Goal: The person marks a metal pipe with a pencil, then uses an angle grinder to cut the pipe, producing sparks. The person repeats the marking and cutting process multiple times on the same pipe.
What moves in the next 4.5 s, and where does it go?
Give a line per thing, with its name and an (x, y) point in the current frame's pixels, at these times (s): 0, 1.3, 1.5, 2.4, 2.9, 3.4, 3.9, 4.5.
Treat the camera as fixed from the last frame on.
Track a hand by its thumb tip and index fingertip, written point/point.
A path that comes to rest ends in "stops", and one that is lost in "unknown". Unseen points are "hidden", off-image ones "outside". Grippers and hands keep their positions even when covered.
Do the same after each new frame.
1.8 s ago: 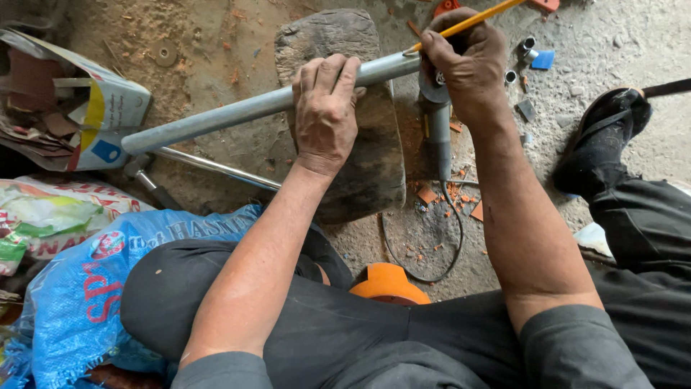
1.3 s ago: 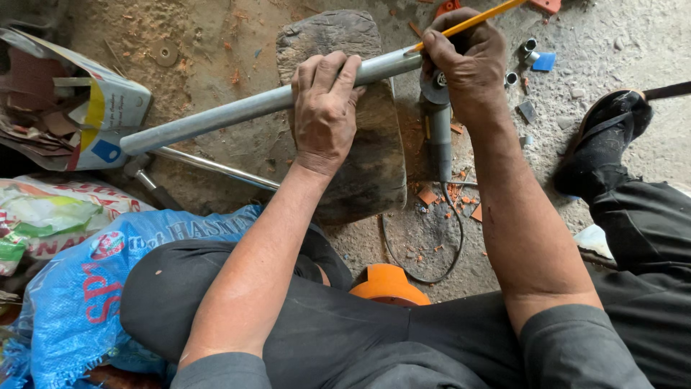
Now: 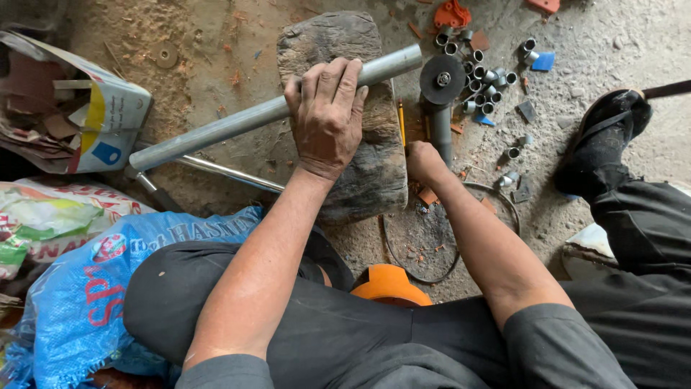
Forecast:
yellow pencil: (402, 128) (410, 146) (410, 146) (410, 146) (410, 146) hidden hidden hidden
corded angle grinder: (441, 117) (475, 104) (546, 89) (511, 147) (474, 152) (458, 151) (454, 149) (458, 140)
left hand: (365, 88)/(357, 59) (373, 93)/(368, 65) (376, 91)/(370, 60) (370, 91)/(365, 63) (368, 79)/(361, 53) (369, 78)/(360, 52) (367, 73)/(358, 48) (365, 73)/(361, 49)
right hand: (399, 155)/(405, 153) (469, 96)/(469, 94) (500, 82)/(515, 60) (521, 100)/(488, 93) (507, 110)/(472, 109) (497, 112)/(468, 108) (487, 113)/(468, 104) (488, 104)/(477, 85)

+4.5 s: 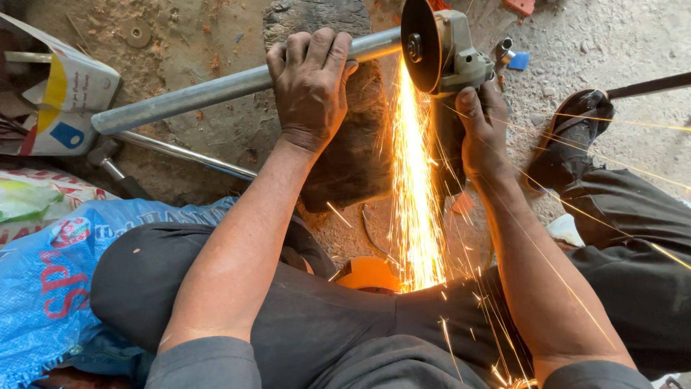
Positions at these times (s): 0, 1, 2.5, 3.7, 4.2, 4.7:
right hand: (466, 88)/(454, 74) (463, 95)/(449, 86) (464, 108)/(444, 102) (462, 94)/(449, 88) (478, 94)/(453, 85) (468, 102)/(445, 95)

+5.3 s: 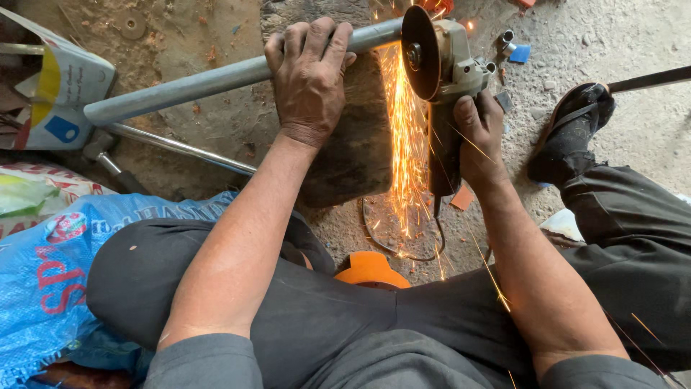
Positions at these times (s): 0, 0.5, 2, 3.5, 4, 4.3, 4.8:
corded angle grinder: (445, 104) (445, 101) (447, 101) (442, 94) (452, 92) (447, 99) (442, 100)
right hand: (465, 99)/(449, 92) (466, 96)/(452, 84) (472, 94)/(447, 88) (463, 89)/(447, 81) (479, 90)/(455, 84) (470, 96)/(447, 88) (462, 99)/(445, 94)

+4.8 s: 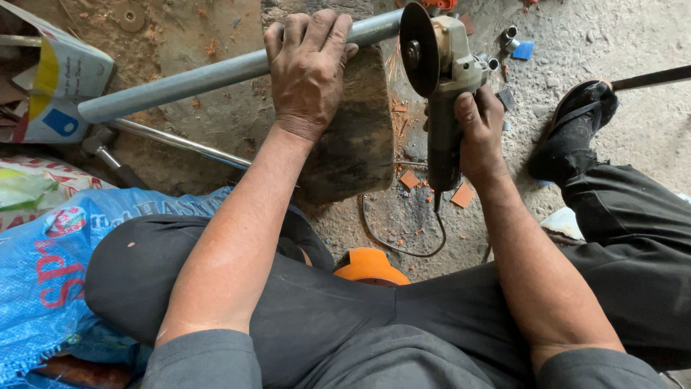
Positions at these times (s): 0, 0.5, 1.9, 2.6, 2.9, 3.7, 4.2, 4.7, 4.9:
left hand: (357, 43)/(346, 12) (353, 47)/(347, 16) (353, 48)/(342, 18) (348, 47)/(343, 13) (348, 44)/(344, 11) (350, 48)/(346, 15) (351, 49)/(348, 16) (347, 48)/(344, 17) (341, 45)/(345, 16)
right hand: (464, 99)/(446, 93) (463, 95)/(451, 86) (472, 90)/(452, 82) (464, 98)/(444, 87) (462, 96)/(448, 84) (459, 99)/(450, 82) (459, 91)/(447, 78) (462, 93)/(447, 84) (451, 92)/(441, 85)

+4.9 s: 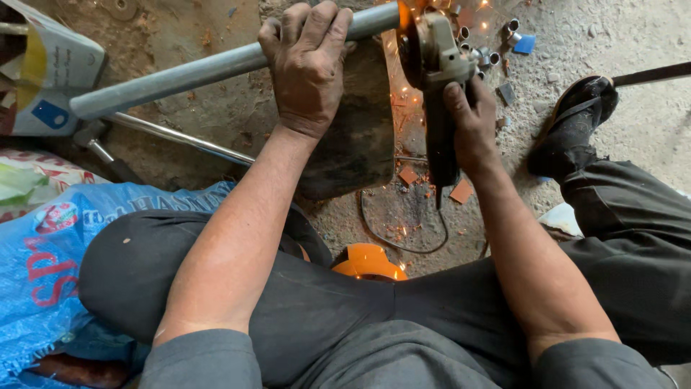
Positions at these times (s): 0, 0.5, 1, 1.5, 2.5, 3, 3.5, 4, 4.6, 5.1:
grey metal pipe: (235, 62) (237, 61) (242, 56) (252, 45) (254, 66) (261, 63) stops
yellow pencil: hidden hidden hidden hidden (391, 115) (440, 51) (524, 6) (531, 6) (503, 3) (499, 1)
corded angle grinder: (442, 93) (460, 93) (452, 77) (432, 51) (432, 82) stops
left hand: (342, 39)/(346, 9) (349, 40)/(347, 8) (354, 39)/(346, 5) (355, 34)/outside (359, 37)/(347, 5) (360, 45)/(347, 12) (359, 54)/(351, 19) stops
right hand: (453, 88)/(442, 81) (471, 85)/(459, 83) (442, 105)/(440, 103) (419, 104)/(423, 86) (395, 130)/(403, 129) (421, 71)/(431, 54) (485, 6)/(479, 8) (473, 14)/(472, 10) (440, 19)/(442, 13) (434, 16)/(437, 7)

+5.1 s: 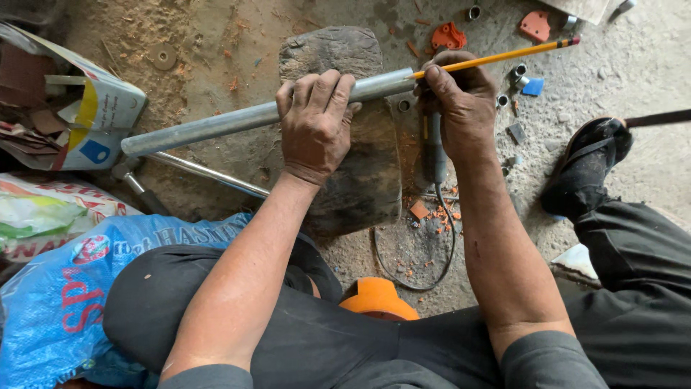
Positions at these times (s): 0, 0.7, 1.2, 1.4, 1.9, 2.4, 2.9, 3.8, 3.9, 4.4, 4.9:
yellow pencil: (494, 58) (490, 50) (489, 41) (489, 49) (487, 48) (492, 48) (493, 46) (488, 46) (485, 44) (483, 38) (491, 42)
right hand: (431, 71)/(435, 62) (425, 68)/(426, 63) (422, 64)/(425, 60) (423, 69)/(425, 62) (424, 68)/(427, 61) (422, 69)/(425, 61) (424, 68)/(425, 62) (422, 65)/(424, 59) (422, 63)/(424, 57) (422, 59)/(424, 54) (428, 62)/(431, 55)

